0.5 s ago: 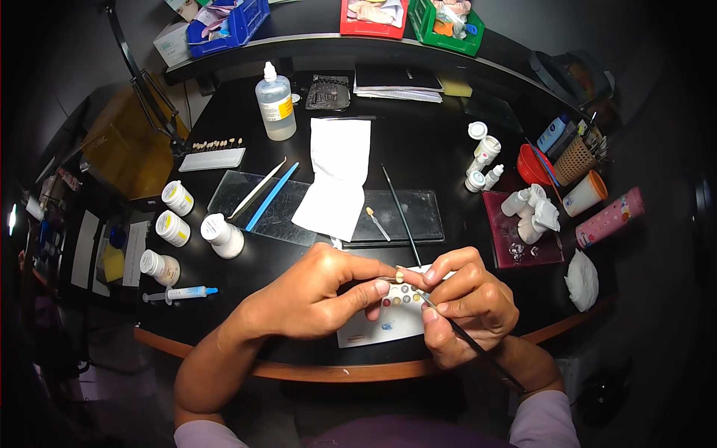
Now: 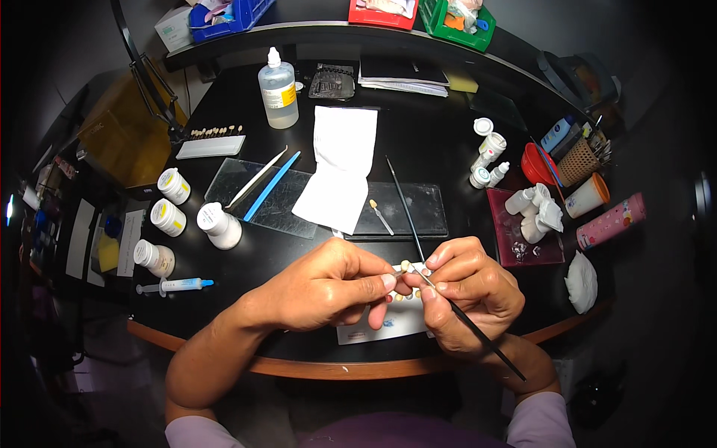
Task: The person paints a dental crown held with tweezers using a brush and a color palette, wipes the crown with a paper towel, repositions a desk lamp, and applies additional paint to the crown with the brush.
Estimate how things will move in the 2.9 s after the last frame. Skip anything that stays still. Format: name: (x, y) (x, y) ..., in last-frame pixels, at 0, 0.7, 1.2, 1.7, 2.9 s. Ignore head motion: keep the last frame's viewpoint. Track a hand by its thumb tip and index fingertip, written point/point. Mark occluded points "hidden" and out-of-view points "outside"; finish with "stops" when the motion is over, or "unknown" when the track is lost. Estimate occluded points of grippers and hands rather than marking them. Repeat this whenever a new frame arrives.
thin black paintbrush: (470, 325) (490, 314) (466, 341) (463, 341) (475, 333)
metal tweezers: (397, 273) (376, 237) (373, 229) (380, 234) (395, 279)
ivory dental crown: (406, 265) (386, 227) (382, 220) (390, 226) (406, 274)
left hand: (397, 275)/(414, 285) (373, 241)/(389, 253) (364, 231)/(376, 247) (366, 239)/(376, 254) (391, 277)/(409, 292)
right hand: (424, 284)/(442, 291) (444, 281)/(461, 281) (421, 330)/(432, 325) (420, 330)/(430, 325) (427, 296)/(443, 294)

